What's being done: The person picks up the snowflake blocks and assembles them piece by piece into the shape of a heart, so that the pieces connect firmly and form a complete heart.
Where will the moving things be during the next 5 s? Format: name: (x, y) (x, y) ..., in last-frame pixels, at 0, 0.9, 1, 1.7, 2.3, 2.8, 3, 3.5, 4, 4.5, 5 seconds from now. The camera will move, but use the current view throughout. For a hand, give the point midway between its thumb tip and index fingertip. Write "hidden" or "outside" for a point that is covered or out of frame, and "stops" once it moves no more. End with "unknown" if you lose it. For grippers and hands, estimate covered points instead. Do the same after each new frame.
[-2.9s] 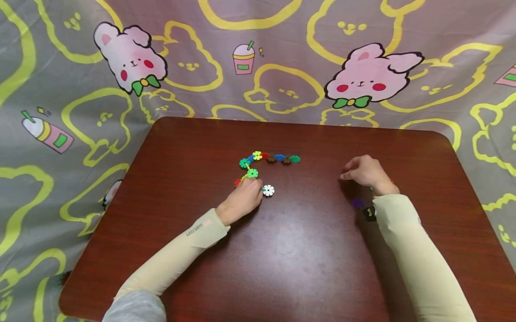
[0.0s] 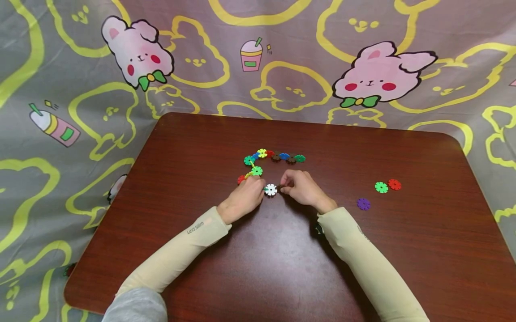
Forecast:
purple snowflake block: (364, 204) (364, 204) (364, 204) (364, 204) (364, 204) (364, 204) (363, 204) (362, 203) (360, 202) (359, 202) (323, 194)
right hand: (281, 188) (279, 189) (278, 190) (279, 189) (326, 182) (360, 195) (363, 201) (363, 204) (361, 203) (361, 203) (325, 193)

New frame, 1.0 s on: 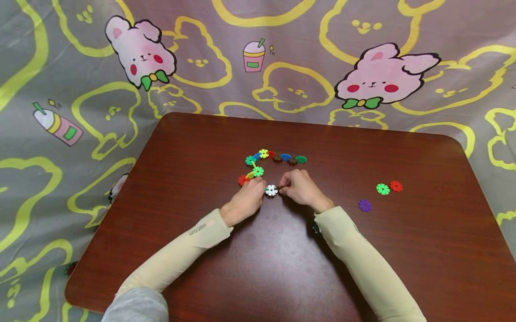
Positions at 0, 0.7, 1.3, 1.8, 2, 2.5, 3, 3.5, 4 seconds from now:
purple snowflake block: (364, 205) (364, 205) (364, 205) (364, 205) (365, 206) (364, 204) (362, 203) (361, 203) (325, 196)
right hand: (280, 190) (280, 190) (328, 183) (361, 196) (364, 202) (365, 205) (363, 205) (363, 205) (326, 194)

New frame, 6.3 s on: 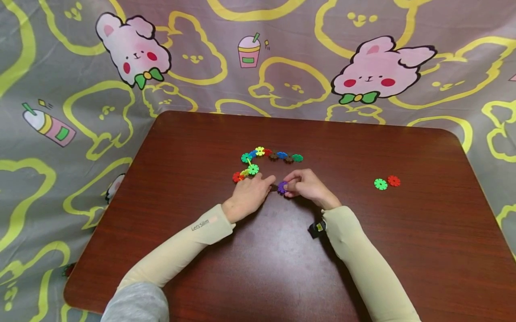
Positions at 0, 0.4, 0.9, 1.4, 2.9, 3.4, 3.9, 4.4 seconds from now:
light green snowflake block: (381, 184) (381, 184) (381, 184) (381, 184) (381, 183) (378, 183) (370, 184) (331, 183)
right hand: (284, 186) (283, 187) (282, 187) (279, 188) (384, 184) (379, 186) (369, 183) (332, 184)

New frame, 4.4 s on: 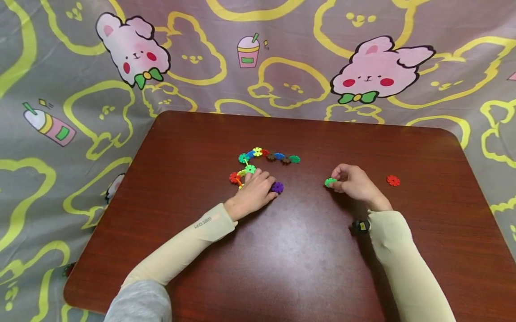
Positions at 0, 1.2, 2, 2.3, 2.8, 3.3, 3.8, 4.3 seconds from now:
light green snowflake block: (331, 182) (285, 187) stops
right hand: (331, 183) (285, 190) (284, 190) (284, 190) (300, 186) (379, 175) (393, 177) (392, 179)

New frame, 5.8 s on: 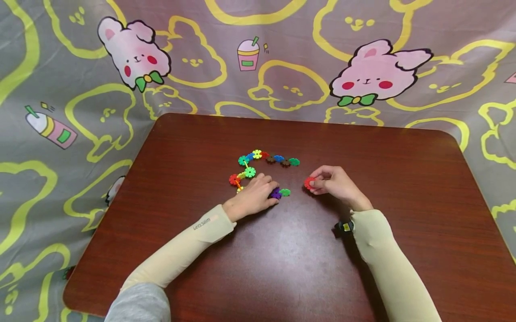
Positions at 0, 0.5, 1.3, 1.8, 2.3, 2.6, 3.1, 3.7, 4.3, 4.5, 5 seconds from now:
multicolored snowflake block chain: (250, 172) (250, 172) (249, 172) (249, 171) (249, 171) (249, 171) (249, 171) (255, 164) (264, 159) stops
purple snowflake block: (276, 193) (276, 193) (276, 194) (277, 194) (276, 193) (276, 193) (275, 193) (275, 194) (269, 191) (266, 189) (264, 188)
light green snowflake block: (285, 192) (285, 192) (284, 192) (284, 192) (284, 192) (285, 191) (284, 191) (282, 195) (275, 193) (271, 192) (268, 193)
red snowflake block: (310, 183) (297, 191) (293, 193) (293, 194) (292, 193) (292, 193) (291, 194) (290, 200) (281, 201) (276, 200) (273, 201)
left hand: (279, 195) (278, 196) (278, 196) (277, 199) (278, 197) (277, 197) (277, 196) (277, 196) (271, 192) (268, 190) (260, 187)
right hand: (311, 183) (300, 190) (294, 191) (292, 191) (292, 189) (293, 172) (283, 168) (288, 175) (287, 182) (290, 187) (287, 193)

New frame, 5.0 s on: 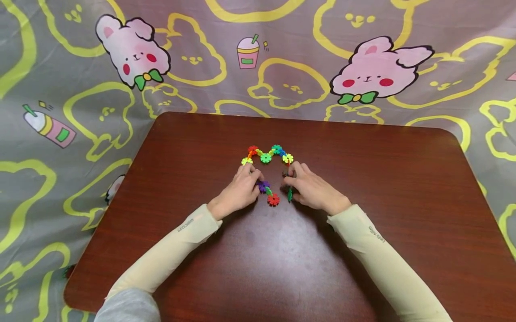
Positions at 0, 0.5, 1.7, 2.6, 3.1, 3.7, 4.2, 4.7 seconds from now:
multicolored snowflake block chain: (266, 158) (269, 158) (273, 156) (278, 155) (280, 154) stops
white snowflake block: hidden (255, 173) (257, 170) (259, 166) stops
red snowflake block: (273, 199) (274, 200) (270, 199) (268, 195) (267, 193) stops
left hand: (260, 186) (270, 207) (269, 203) (268, 197) (267, 196) stops
right hand: (287, 191) (285, 192) (277, 190) stops

